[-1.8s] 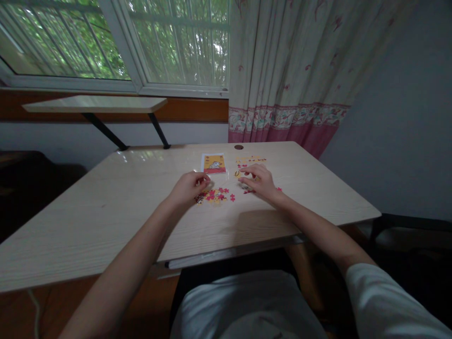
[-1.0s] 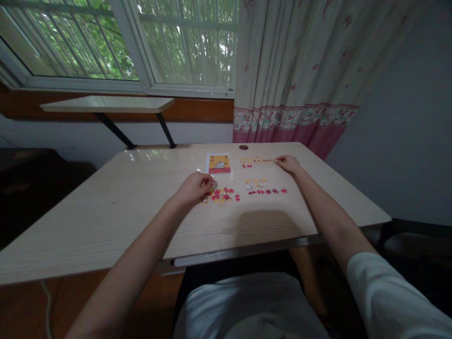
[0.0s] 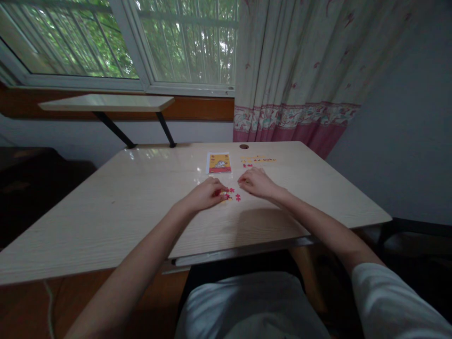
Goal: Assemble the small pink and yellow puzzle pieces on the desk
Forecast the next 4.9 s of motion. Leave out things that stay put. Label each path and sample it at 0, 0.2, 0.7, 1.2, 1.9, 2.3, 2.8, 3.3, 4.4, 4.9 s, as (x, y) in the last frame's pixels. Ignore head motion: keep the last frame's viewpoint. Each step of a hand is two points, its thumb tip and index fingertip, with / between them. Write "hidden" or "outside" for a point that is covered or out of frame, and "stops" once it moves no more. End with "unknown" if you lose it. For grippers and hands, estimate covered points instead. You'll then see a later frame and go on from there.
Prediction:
pink puzzle piece: (232, 190) (231, 190) (231, 185) (229, 183) (234, 178) (245, 169) (253, 158) (256, 165) stops
left hand: (225, 196)/(229, 194) (225, 198)/(230, 197) (229, 187)/(228, 185) (230, 184)/(223, 183) (226, 179)/(222, 178) (213, 172)/(211, 171) (212, 173)/(210, 172) (214, 178)/(214, 176) (220, 182)/(219, 181) (230, 193)/(230, 194)
right hand: (241, 184)/(240, 183) (235, 193)/(235, 193) (236, 188)/(234, 188) (231, 189)/(231, 181) (237, 182)/(235, 176) (246, 173)/(244, 167) (255, 162)/(254, 157) (258, 167)/(257, 166) (243, 199)/(240, 198) (237, 192)/(237, 192)

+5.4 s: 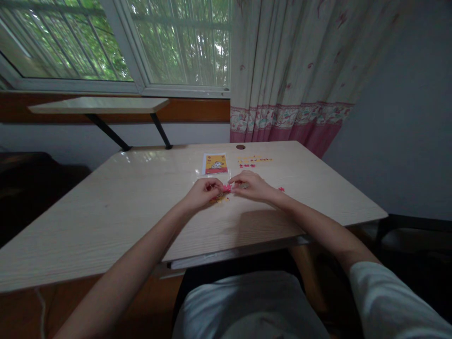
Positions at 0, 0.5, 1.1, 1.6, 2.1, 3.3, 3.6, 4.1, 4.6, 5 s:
pink puzzle piece: (227, 189) (241, 168) (258, 174) (290, 187) stops
yellow puzzle piece: hidden hidden (227, 199) (227, 199) (227, 199) (231, 198) (227, 195) (225, 185) (235, 174) (257, 172)
left hand: (224, 190)/(223, 193) (217, 182)/(215, 183) (213, 182)/(213, 184) (214, 184)/(214, 186) (214, 186)/(215, 188) (219, 194)/(221, 197) (224, 197)/(225, 201) (224, 186)/(222, 190) (219, 179)/(217, 182) (216, 180)/(216, 184)
right hand: (232, 191)/(229, 185) (244, 172)/(243, 168) (261, 175)/(260, 173) (293, 189)/(292, 188) (289, 183)/(289, 184) (235, 200)/(233, 199) (232, 197)/(230, 197) (228, 189)/(227, 182) (238, 176)/(236, 172) (260, 173)/(260, 170)

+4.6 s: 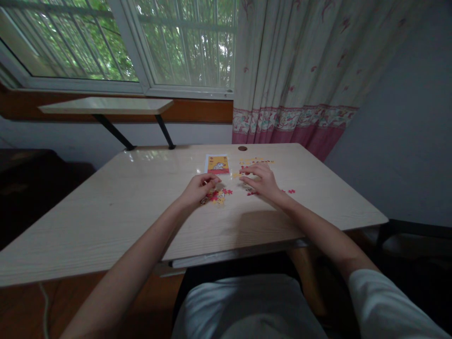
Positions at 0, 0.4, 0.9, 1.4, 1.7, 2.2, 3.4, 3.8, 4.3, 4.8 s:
yellow puzzle piece: (237, 176) (259, 175) (269, 186) stops
yellow puzzle piece: hidden hidden hidden hidden (222, 201) (222, 201) (229, 197) (226, 185) (227, 183) (238, 176)
left hand: (221, 180)/(219, 184) (218, 182)/(218, 186) (217, 184)/(217, 187) (217, 184)/(217, 188) (215, 185)/(216, 188) (212, 189)/(213, 192) (226, 199)/(226, 201) (224, 187)/(223, 189) (226, 186)/(224, 188) (214, 180)/(213, 182)
right hand: (239, 179)/(238, 174) (262, 175)/(261, 172) (270, 189)/(269, 187) (270, 189)/(269, 186) (265, 184)/(264, 186) (228, 204)/(219, 201) (228, 195)/(226, 193) (230, 187)/(229, 180) (229, 187)/(228, 181) (239, 180)/(238, 174)

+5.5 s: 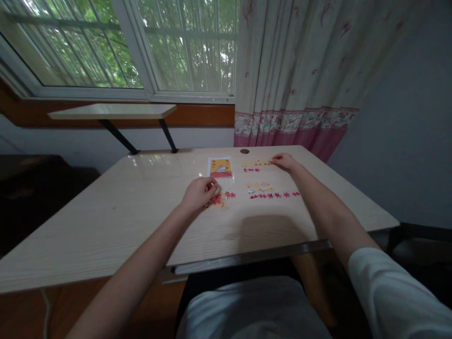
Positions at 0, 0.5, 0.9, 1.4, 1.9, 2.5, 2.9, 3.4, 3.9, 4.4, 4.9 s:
pink puzzle piece: (232, 195) (232, 195) (232, 195) (234, 197) (236, 200) (228, 189) (228, 187) (227, 192) (238, 179) (258, 164) (264, 169)
left hand: (215, 186)/(216, 188) (215, 187)/(217, 188) (215, 187)/(216, 190) (220, 192)/(221, 196) (223, 194)/(223, 197) (230, 193)/(228, 193) (227, 189)/(225, 190) (227, 191)/(224, 193) (212, 185)/(211, 188) (207, 184)/(206, 186) (207, 185)/(206, 188)
right hand: (272, 161)/(271, 161) (270, 162)/(270, 161) (245, 176)/(243, 176) (235, 199)/(235, 197) (237, 202)/(237, 200) (230, 190)/(229, 188) (228, 192)/(229, 189) (229, 194)/(228, 188) (240, 183)/(239, 176) (258, 166)/(258, 162) (266, 171)/(266, 169)

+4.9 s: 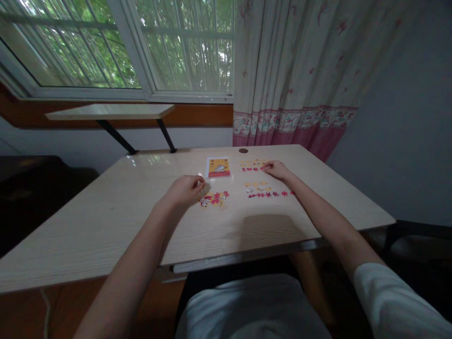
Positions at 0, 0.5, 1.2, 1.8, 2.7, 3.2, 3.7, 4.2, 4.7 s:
pink puzzle piece: (226, 194) (226, 194) (229, 195) (227, 196) (229, 181) (245, 167) (267, 168) stops
left hand: (205, 185)/(204, 187) (207, 187)/(206, 190) (214, 191)/(213, 195) (225, 197)/(223, 202) (223, 185)/(221, 190) (220, 184)/(218, 188) (218, 183)/(216, 187) (217, 183)/(216, 187) (217, 196)/(219, 195)
right hand: (264, 170)/(264, 168) (240, 184)/(236, 181) (232, 198)/(231, 194) (232, 195)/(228, 194) (232, 187)/(231, 181) (248, 169)/(248, 165) (269, 169)/(270, 168) (269, 170)/(269, 168) (253, 175)/(251, 174)

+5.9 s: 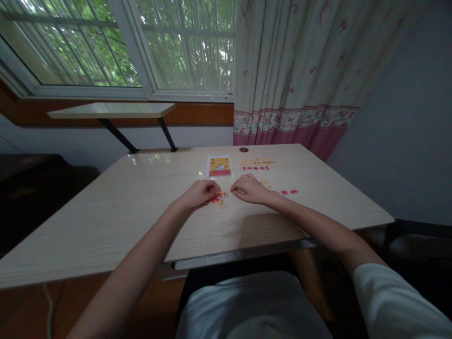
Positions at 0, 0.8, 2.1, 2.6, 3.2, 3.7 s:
pink puzzle piece: (216, 200) (216, 200) (237, 174) (237, 175) (272, 166) (273, 168)
left hand: (218, 194)/(218, 195) (216, 195)/(218, 195) (223, 193)/(224, 189) (222, 194)/(225, 193) (221, 193)/(224, 194) (220, 189)/(222, 191)
right hand: (233, 192)/(231, 193) (232, 194)/(230, 195) (239, 178)/(240, 174) (239, 178)/(239, 174) (273, 167)/(273, 166) (274, 168)/(275, 167)

